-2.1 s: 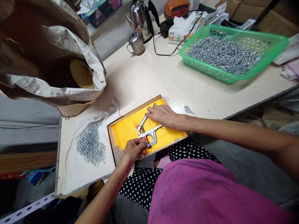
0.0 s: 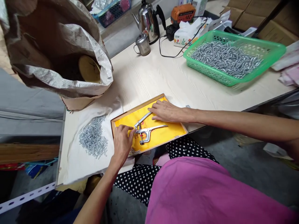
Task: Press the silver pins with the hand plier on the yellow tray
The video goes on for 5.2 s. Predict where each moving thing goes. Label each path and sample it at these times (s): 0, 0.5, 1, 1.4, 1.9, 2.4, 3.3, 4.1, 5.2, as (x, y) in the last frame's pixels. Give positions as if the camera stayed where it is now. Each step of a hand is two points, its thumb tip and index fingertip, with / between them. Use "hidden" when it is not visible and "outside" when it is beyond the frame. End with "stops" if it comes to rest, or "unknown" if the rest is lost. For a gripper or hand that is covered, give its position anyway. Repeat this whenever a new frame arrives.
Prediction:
silver hand plier: (146, 129) (144, 130) (141, 134) (141, 133) (141, 134) (130, 139) (130, 139) (143, 129) (145, 129)
left hand: (136, 129)/(135, 128) (139, 137)/(136, 143) (134, 138)/(134, 143) (103, 139)/(102, 143) (102, 142)/(104, 140) (101, 142)/(101, 142) (101, 151)/(98, 150) (145, 136)/(142, 140) (143, 135)/(140, 138)
right hand: (153, 120)/(151, 113) (153, 113)/(152, 114) (153, 114)/(153, 116) (153, 115)/(153, 117) (154, 115)/(154, 117) (128, 124)/(127, 123) (103, 142)/(105, 140) (157, 126)/(157, 129) (154, 129)/(152, 118)

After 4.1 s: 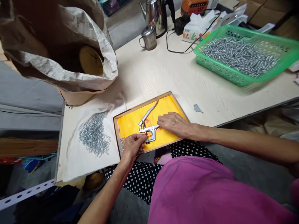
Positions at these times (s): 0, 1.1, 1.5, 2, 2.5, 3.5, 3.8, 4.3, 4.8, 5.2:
silver hand plier: (149, 128) (151, 127) (157, 124) (157, 126) (151, 132) (150, 132) (150, 132) (152, 131) stops
left hand: (150, 135)/(146, 139) (147, 134)/(144, 136) (159, 129)/(155, 118) (158, 131)/(158, 127) (145, 136)/(140, 143) (103, 138)/(104, 141) (127, 136)/(128, 139) (150, 137)/(149, 144) (153, 138)/(149, 144) (152, 139)/(149, 144)
right hand: (162, 125)/(162, 127) (159, 127)/(157, 116) (162, 127)/(160, 119) (160, 121)/(159, 117) (161, 128)/(162, 124) (163, 129)/(165, 130) (161, 128)/(163, 129) (162, 128)/(163, 130) (163, 128)/(162, 131) (162, 130)/(161, 129)

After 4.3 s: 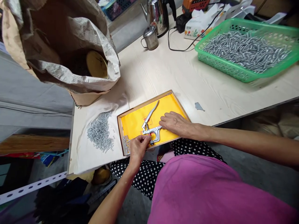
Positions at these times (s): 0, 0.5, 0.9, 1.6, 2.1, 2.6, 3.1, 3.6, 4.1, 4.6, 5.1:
silver hand plier: (152, 129) (152, 128) (153, 128) (154, 129) (159, 126) (154, 132) (150, 134) (149, 130) (147, 131) (150, 130) (152, 129)
left hand: (151, 135)/(150, 141) (154, 135)/(150, 141) (153, 137)/(150, 142) (152, 133)/(148, 134) (162, 130)/(158, 121) (152, 126)/(151, 122) (149, 139)/(145, 145) (144, 138)/(144, 142) (144, 136)/(145, 142) (150, 137)/(151, 143) (149, 137)/(150, 139)
right hand: (162, 126)/(164, 128) (164, 126)/(163, 129) (163, 128)/(162, 127) (162, 129)/(161, 118) (167, 127)/(164, 119) (165, 129)/(164, 120) (163, 133)/(160, 122) (165, 130)/(164, 128) (163, 131)/(165, 129) (168, 123)/(168, 127) (165, 125)/(165, 127)

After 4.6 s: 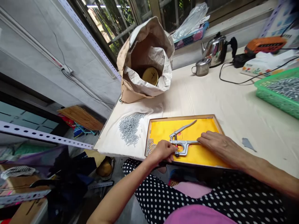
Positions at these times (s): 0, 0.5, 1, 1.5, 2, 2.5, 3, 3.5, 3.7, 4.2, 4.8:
silver hand plier: (181, 141) (183, 142) (185, 143) (185, 140) (185, 140) (188, 141) (188, 141) (188, 141) (189, 141) (191, 142) (194, 142)
left hand: (177, 149)/(176, 155) (176, 149)/(176, 151) (156, 144)/(155, 142) (142, 129)/(143, 131) (140, 132)/(139, 135) (169, 140)/(165, 141) (187, 147)/(181, 149) (186, 148)/(182, 152) (186, 149)/(182, 153) (192, 153)/(182, 156) (194, 148)/(190, 137)
right hand: (203, 143)/(201, 147) (198, 144)/(196, 146) (191, 143)/(188, 135) (158, 139)/(153, 135) (199, 144)/(197, 143) (203, 141)/(201, 144) (204, 142)/(201, 144) (204, 142)/(200, 144) (205, 143)/(201, 145) (200, 145)/(194, 132) (201, 145)/(201, 133)

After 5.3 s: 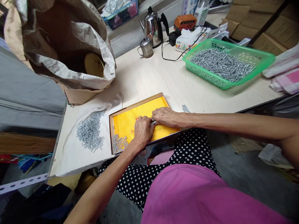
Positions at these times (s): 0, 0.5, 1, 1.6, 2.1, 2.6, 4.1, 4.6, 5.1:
silver hand plier: (152, 123) (143, 127) (144, 127) (144, 127) (145, 127) (146, 123) (147, 125) stops
left hand: (154, 124)/(152, 123) (142, 133)/(137, 139) (130, 139)/(130, 141) (100, 141)/(104, 143) (115, 133)/(116, 136) (144, 131)/(143, 135) (146, 134)/(143, 140) (146, 135)/(144, 141) unknown
right hand: (155, 121)/(156, 121) (151, 126)/(152, 120) (154, 126)/(157, 128) (154, 127)/(157, 127) (153, 126)/(156, 126) (154, 121)/(156, 122) (150, 113)/(148, 114) (152, 110)/(152, 112) (159, 127)/(154, 113)

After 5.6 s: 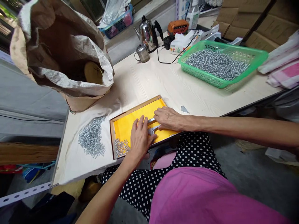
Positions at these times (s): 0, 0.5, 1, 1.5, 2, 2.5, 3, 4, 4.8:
left hand: (153, 134)/(149, 121) (156, 128)/(155, 126) (140, 133)/(135, 141) (136, 142)/(135, 145) (98, 139)/(100, 141) (98, 139)/(101, 140) (132, 137)/(133, 137) (147, 137)/(143, 141) (151, 139)/(144, 143)
right hand: (158, 127)/(157, 121) (159, 123)/(159, 124) (156, 128)/(156, 125) (154, 126)/(156, 126) (156, 126)/(157, 127) (156, 127)/(157, 128) (155, 125)/(156, 126) (155, 125)/(155, 127) (155, 130)/(150, 121)

